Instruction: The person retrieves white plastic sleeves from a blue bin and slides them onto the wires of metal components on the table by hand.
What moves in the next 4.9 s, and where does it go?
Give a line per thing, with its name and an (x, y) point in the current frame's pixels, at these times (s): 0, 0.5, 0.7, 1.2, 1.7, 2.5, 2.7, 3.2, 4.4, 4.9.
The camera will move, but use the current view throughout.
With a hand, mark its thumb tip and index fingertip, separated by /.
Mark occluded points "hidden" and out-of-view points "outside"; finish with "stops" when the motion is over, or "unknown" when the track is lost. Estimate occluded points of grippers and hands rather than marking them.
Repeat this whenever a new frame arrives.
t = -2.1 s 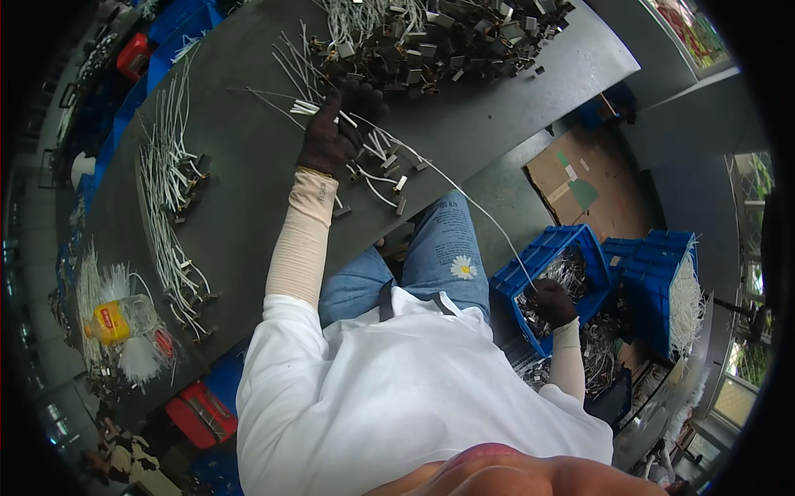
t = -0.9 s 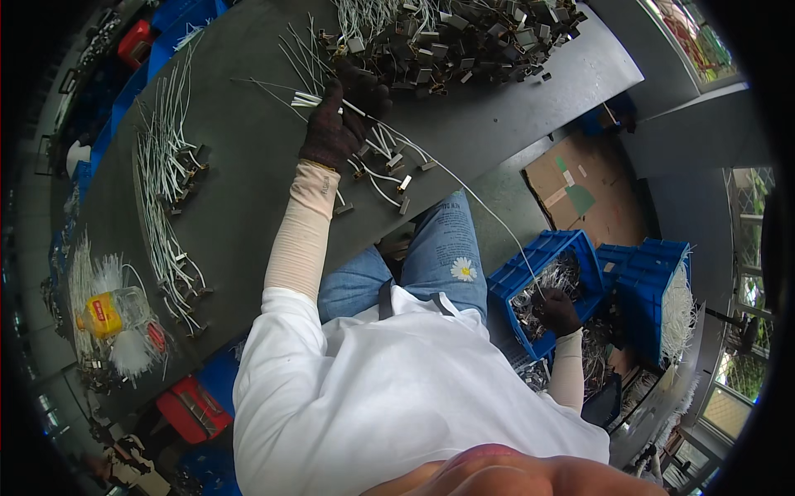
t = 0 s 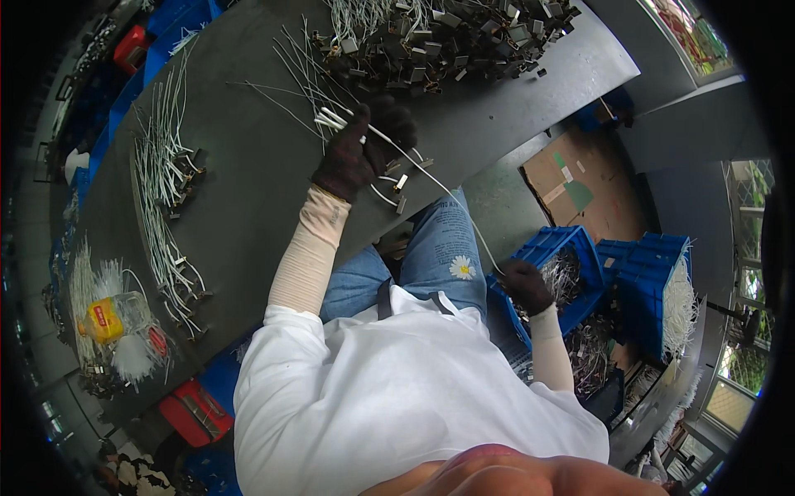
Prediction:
bunch of white plastic sleeves: (334, 120) (341, 189) (298, 175) (299, 152) (396, 113) (355, 106) (357, 105) (354, 104) (340, 158) (313, 160)
metal component with long wire: (445, 188) (325, 150) (315, 143) hidden hidden hidden hidden hidden hidden hidden
metal component with long wire: hidden hidden hidden hidden (448, 129) (445, 208) (445, 207) (444, 207) (334, 107) (337, 110)
left hand: (358, 107)/(387, 102) (380, 201)/(383, 165) (331, 155)/(357, 145) (336, 161)/(343, 160) (426, 120)/(444, 122) (376, 94)/(412, 101) (378, 95)/(414, 103) (376, 95)/(416, 102) (381, 147)/(402, 145) (347, 151)/(360, 146)
right hand: (504, 275)/(501, 275) (396, 207)/(389, 179) (392, 203)/(387, 180) (431, 97)/(442, 83) (468, 192)/(460, 187) (523, 322)/(521, 315) (525, 320)/(522, 310) (523, 320)/(521, 310) (420, 217)/(417, 194) (424, 205)/(420, 189)

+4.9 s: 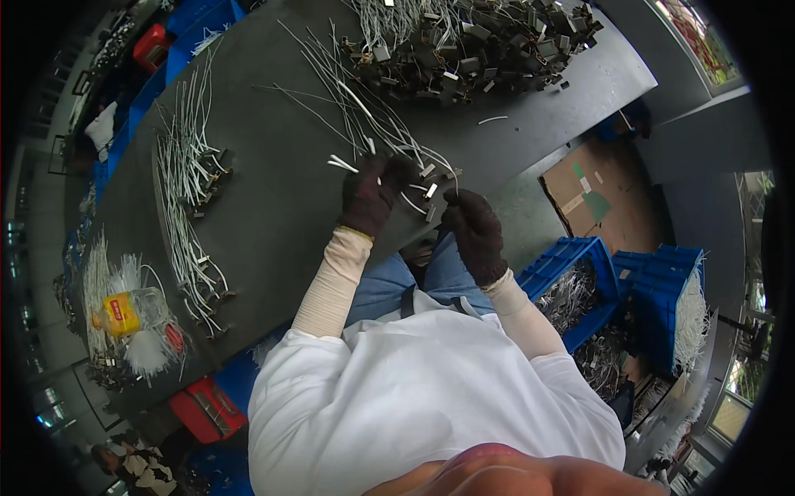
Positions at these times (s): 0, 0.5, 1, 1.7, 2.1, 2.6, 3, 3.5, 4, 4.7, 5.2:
bunch of white plastic sleeves: (344, 165) (320, 126) (366, 181) (395, 154) (381, 151) (446, 117) (403, 104) (394, 110) (385, 164) (350, 179) (340, 189)
metal component with long wire: (370, 117) (361, 122) (357, 105) hidden hidden hidden hidden hidden hidden hidden hidden
metal component with long wire: hidden hidden hidden hidden hidden (505, 182) (491, 212) (489, 214) (404, 88) (327, 138) (328, 106)
single white plastic sleeve: (493, 119) (493, 119) (493, 119) (428, 140) (409, 133) (469, 110) (427, 87) (420, 91) hidden hidden hidden
left hand: (379, 157)/(392, 153) (360, 118)/(371, 114) (406, 190)/(407, 178) (434, 176)/(436, 158) (419, 149)/(423, 150) (475, 120)/(479, 122) (440, 99)/(446, 96) (432, 106)/(439, 101) (439, 176)/(436, 169) (379, 164)/(387, 158) (370, 161)/(375, 156)
right hand: (452, 213)/(450, 197) (445, 244)/(441, 231) (417, 188)/(423, 153) (436, 138)/(437, 132) (445, 92)/(448, 79) (514, 295)/(508, 285) (519, 353)/(518, 344) (525, 341)/(520, 331) (447, 216)/(442, 204) (432, 213)/(432, 208) (430, 212)/(430, 207)

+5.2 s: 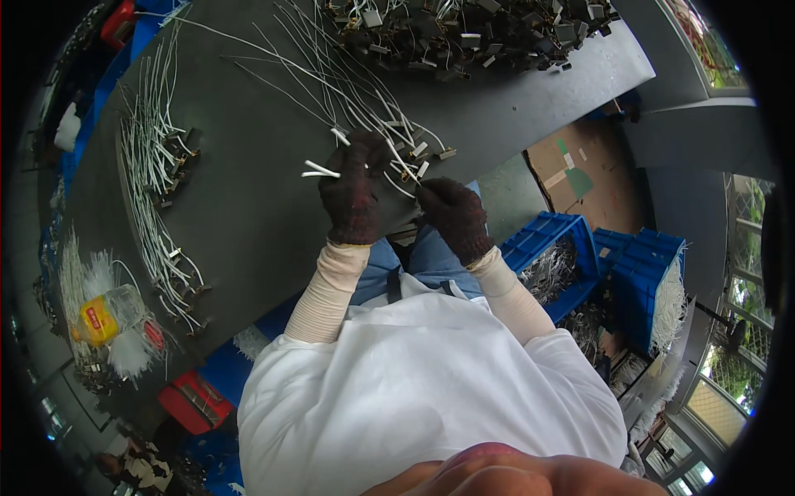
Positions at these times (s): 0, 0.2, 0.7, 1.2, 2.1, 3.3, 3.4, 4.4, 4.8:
bunch of white plastic sleeves: (323, 171) (342, 153) (337, 163) (347, 152) (423, 87) (342, 96) (340, 95) (382, 156) (353, 158)
metal component with long wire: (311, 77) (316, 97) (317, 96) (328, 76) hidden hidden hidden hidden hidden
metal component with long wire: hidden hidden hidden hidden (491, 170) (463, 191) (462, 190) (373, 77) (361, 69)
left hand: (358, 140)/(363, 134) (371, 138)/(378, 142) (369, 143)/(373, 133) (386, 140)/(397, 142) (460, 85)/(468, 87) (375, 74)/(386, 66) (373, 74)/(384, 67) (429, 182)/(433, 164) (396, 166)/(397, 145)
right hand: (423, 196)/(422, 190) (419, 198)/(419, 187) (420, 192)/(422, 179) (408, 191)/(418, 157) (510, 299)/(506, 300) (515, 314)/(513, 314) (513, 312)/(512, 312) (447, 203)/(436, 192) (426, 159)/(415, 147)

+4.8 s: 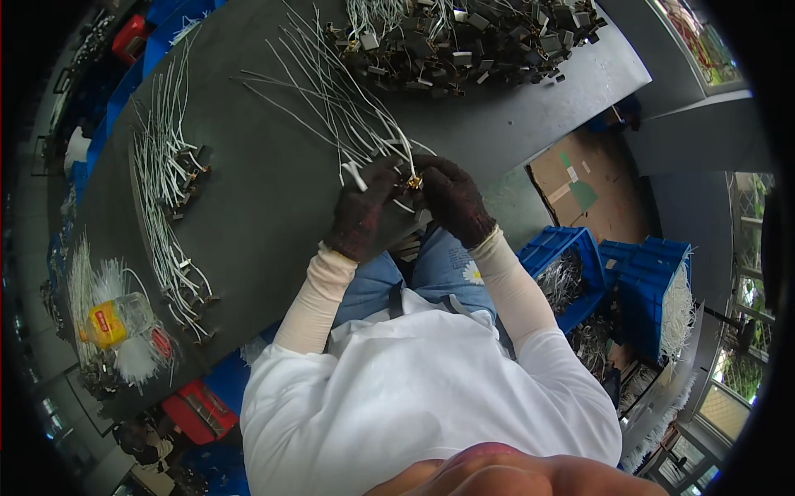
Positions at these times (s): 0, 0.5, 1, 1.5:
bunch of white plastic sleeves: (355, 175) (389, 120) (419, 94) (377, 85)
metal component with long wire: hidden hidden (497, 209) (477, 205)
left hand: (395, 182)/(396, 163) (412, 118)/(436, 132) (433, 81)/(472, 91) (391, 74)/(432, 82)
right hand: (424, 175)/(414, 164) (458, 94)/(471, 77) (520, 343)/(516, 344) (527, 335)/(524, 329)

